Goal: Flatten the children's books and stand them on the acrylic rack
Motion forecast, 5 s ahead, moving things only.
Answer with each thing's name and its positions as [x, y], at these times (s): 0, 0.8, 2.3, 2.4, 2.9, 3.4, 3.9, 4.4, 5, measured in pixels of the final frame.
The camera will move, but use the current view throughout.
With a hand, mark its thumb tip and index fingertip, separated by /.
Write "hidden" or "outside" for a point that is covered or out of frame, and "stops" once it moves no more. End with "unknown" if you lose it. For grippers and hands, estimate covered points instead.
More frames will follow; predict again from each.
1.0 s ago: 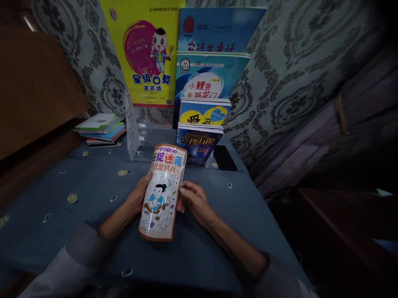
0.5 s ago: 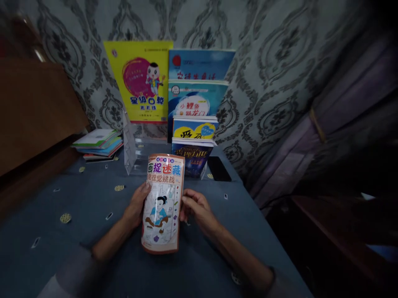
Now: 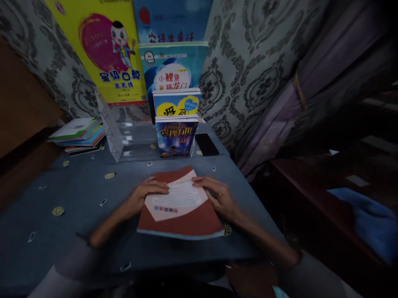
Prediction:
red-brown children's picture book: [178, 203] [177, 214] [176, 214] [176, 214] [176, 214] [176, 215] [177, 215] [177, 214] [175, 207]
left hand: [164, 198]/[167, 192] [164, 213]/[171, 208] [156, 192]/[161, 179] [157, 191]/[161, 179] [164, 190]/[168, 179] [186, 183]/[191, 178] [188, 183]/[196, 177] [187, 182]/[195, 176] [186, 178]/[194, 173]
right hand: [202, 187]/[192, 186] [163, 190]/[163, 176] [181, 187]/[180, 174] [181, 188]/[180, 175] [190, 201]/[185, 186] [190, 201]/[187, 186] [189, 208]/[185, 188] [200, 267]/[184, 220] [201, 262]/[184, 217]

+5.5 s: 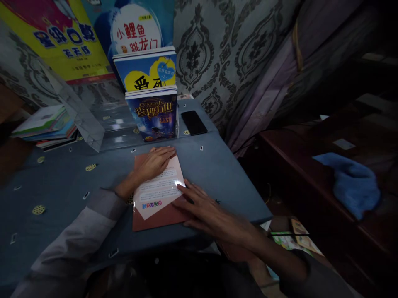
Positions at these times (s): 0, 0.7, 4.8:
red-brown children's picture book: [160, 187] [160, 189] [14, 4]
left hand: [170, 159]/[177, 153] [171, 177]/[184, 174] outside
right hand: [187, 222]/[171, 204] [183, 223]/[183, 180] unknown

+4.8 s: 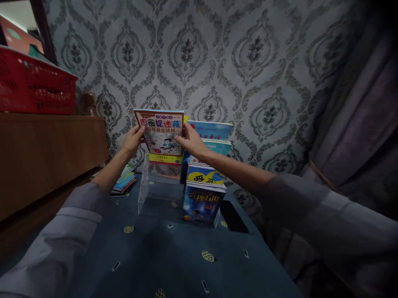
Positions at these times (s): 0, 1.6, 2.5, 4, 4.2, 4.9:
thin white booklet: [122, 171] [122, 171] [122, 171] [118, 169] [120, 171] [112, 183]
left hand: [146, 125]/[148, 128] [156, 135]/[153, 136] [154, 136]/[152, 135] [120, 177]/[119, 173] [112, 180]/[112, 178] [103, 198]/[108, 196]

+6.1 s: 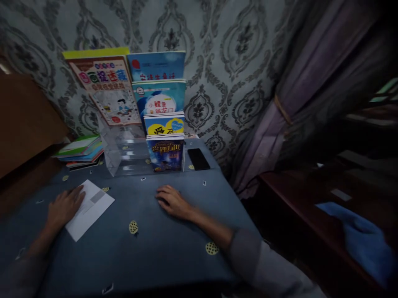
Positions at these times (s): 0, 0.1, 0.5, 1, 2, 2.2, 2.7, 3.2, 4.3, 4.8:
thin white booklet: [87, 209] [89, 209] [98, 211] [130, 210] [182, 205] [181, 205] [173, 209] [177, 207] stops
right hand: [159, 201]/[155, 198] [159, 202]/[155, 199] [164, 204]/[160, 202] [168, 200]/[163, 199] [161, 208]/[156, 196] [168, 201]/[163, 191] [176, 202]/[175, 190] [156, 205]/[152, 192] [192, 198]/[190, 186] [191, 197]/[192, 186]

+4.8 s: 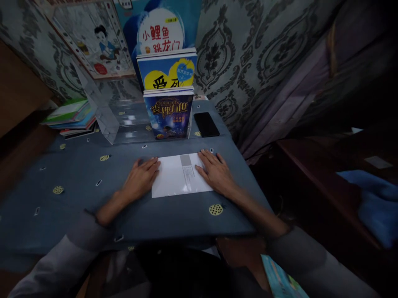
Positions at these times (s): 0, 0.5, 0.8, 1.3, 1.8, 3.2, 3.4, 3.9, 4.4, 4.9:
left hand: [157, 171]/[160, 164] [146, 203]/[159, 197] [153, 205]/[166, 198] [200, 168]/[205, 160] [202, 175]/[214, 175] [168, 184]/[173, 181] [167, 168]/[167, 159] [164, 160]/[164, 150] [166, 160]/[163, 149] [158, 176]/[163, 167]
right hand: [196, 165]/[197, 154] [196, 166]/[196, 153] [197, 165]/[196, 154] [211, 151]/[203, 144] [210, 152]/[204, 145] [198, 209]/[194, 194] [191, 192]/[189, 185] [157, 157]/[158, 145] [184, 155]/[181, 146] [183, 156]/[181, 146]

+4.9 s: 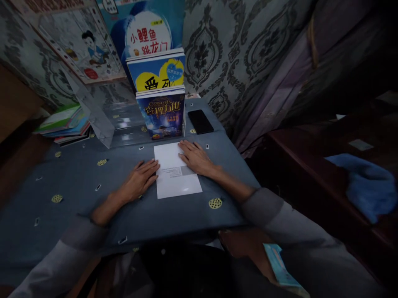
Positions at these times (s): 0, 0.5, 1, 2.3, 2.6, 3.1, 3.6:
thin white booklet: [176, 169] [176, 169] [177, 171] [182, 192] [176, 166] [169, 179] [167, 182]
left hand: [157, 176]/[161, 166] [155, 209]/[164, 197] [157, 209]/[163, 197] [157, 196]/[161, 193] [144, 161]/[144, 159] [156, 155]/[153, 152] [155, 164]/[160, 156]
right hand: [180, 154]/[177, 145] [185, 156]/[179, 146] [200, 207]/[189, 192] [207, 201]/[199, 201] [199, 179]/[195, 179] [185, 185]/[187, 173] [175, 177]/[167, 167]

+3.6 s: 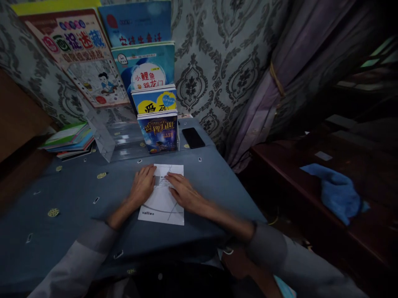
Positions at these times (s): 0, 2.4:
thin white booklet: [164, 193] [135, 173]
left hand: [152, 176]/[157, 169] [113, 177]/[126, 165]
right hand: [171, 188]/[164, 178] [151, 166]/[149, 166]

